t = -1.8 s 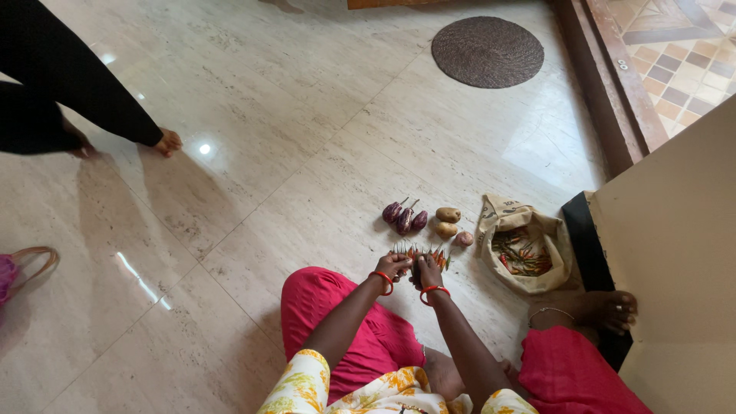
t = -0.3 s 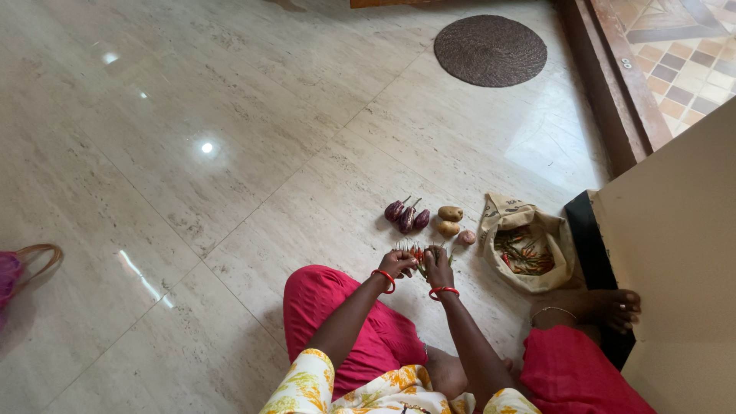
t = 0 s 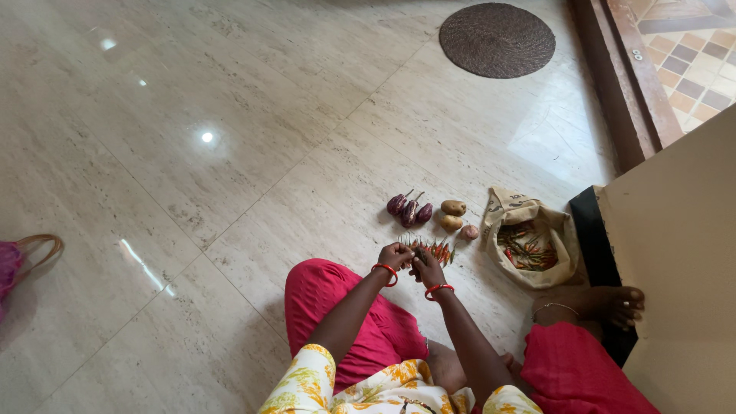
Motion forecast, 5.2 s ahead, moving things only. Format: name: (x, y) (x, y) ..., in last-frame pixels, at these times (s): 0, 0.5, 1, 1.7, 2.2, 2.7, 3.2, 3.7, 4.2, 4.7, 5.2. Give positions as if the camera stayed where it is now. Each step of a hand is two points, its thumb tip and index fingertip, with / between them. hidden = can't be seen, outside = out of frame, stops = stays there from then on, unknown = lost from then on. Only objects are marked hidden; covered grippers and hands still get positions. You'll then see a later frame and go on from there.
green chili pepper: (413, 252) (410, 253) (397, 246) (411, 248) (410, 254) (389, 250) (384, 238) (387, 238) (396, 238) stops
left hand: (417, 250)/(414, 250) (415, 250)/(413, 250) (402, 242)/(399, 243) (414, 249)/(413, 248) (419, 255)/(418, 252) (388, 240)/(385, 240) (382, 242)/(377, 236) (383, 236)/(382, 228) (380, 234)/(379, 228) (377, 228)/(378, 226) (382, 228)/(384, 228)
right hand: (413, 253)/(410, 251) (410, 257)/(409, 273) (411, 258)/(408, 273) (410, 258)/(414, 243) (413, 259)/(415, 264) (408, 279)/(412, 287) (440, 268)/(434, 275) (438, 268)/(432, 275) (441, 269)/(435, 275) (489, 248)/(490, 255) (499, 267)/(498, 250)

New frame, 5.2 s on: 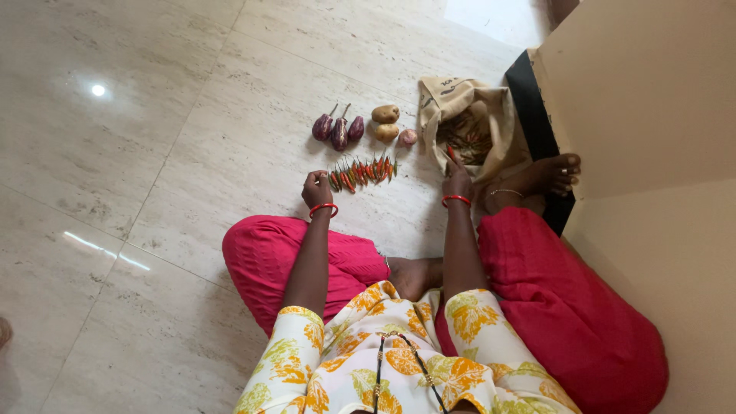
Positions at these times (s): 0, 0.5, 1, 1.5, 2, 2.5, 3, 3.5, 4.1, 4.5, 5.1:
red chili pepper: (451, 154) (457, 144) (348, 172) (342, 182) (347, 187) (347, 188) (349, 190) (346, 194) (346, 193) (346, 194) hidden
handful of green chilies: hidden (460, 162) (371, 192) (395, 182) (365, 188) (363, 193) (363, 189) (368, 189) (367, 190) (382, 178) (368, 184)
left hand: (322, 174)/(324, 173) (338, 173)/(340, 172) (352, 172)/(352, 165) (351, 184)/(350, 176) (352, 188)/(350, 184) (359, 191)/(356, 184) (360, 193)/(358, 187) (360, 195)/(351, 188) (361, 191)/(353, 188) (342, 184)/(352, 181) (368, 191)/(363, 192)
right hand: (453, 179)/(448, 161) (455, 169)/(457, 148) (367, 201)/(354, 185) (394, 183)/(397, 152) (360, 192)/(357, 181) (364, 192)/(365, 186) (361, 194)/(370, 190) (367, 200)/(369, 191) (368, 195)/(371, 189) (382, 181)/(383, 159) (369, 182)/(363, 184)

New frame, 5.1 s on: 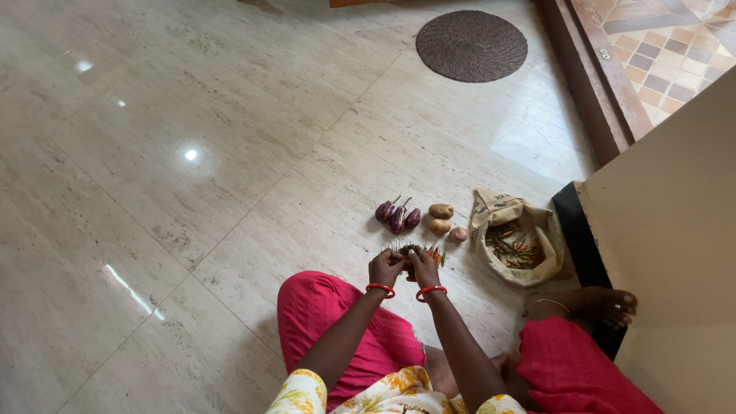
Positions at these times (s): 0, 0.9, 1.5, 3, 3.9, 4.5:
handful of green chilies: (409, 252) (458, 239) (405, 261) (411, 253) (410, 256) (407, 258)
right hand: (411, 250)/(405, 251) (445, 236)/(449, 237) (404, 254)/(400, 260) (408, 256)/(404, 253) (401, 254)/(402, 265) (399, 259)/(402, 259)

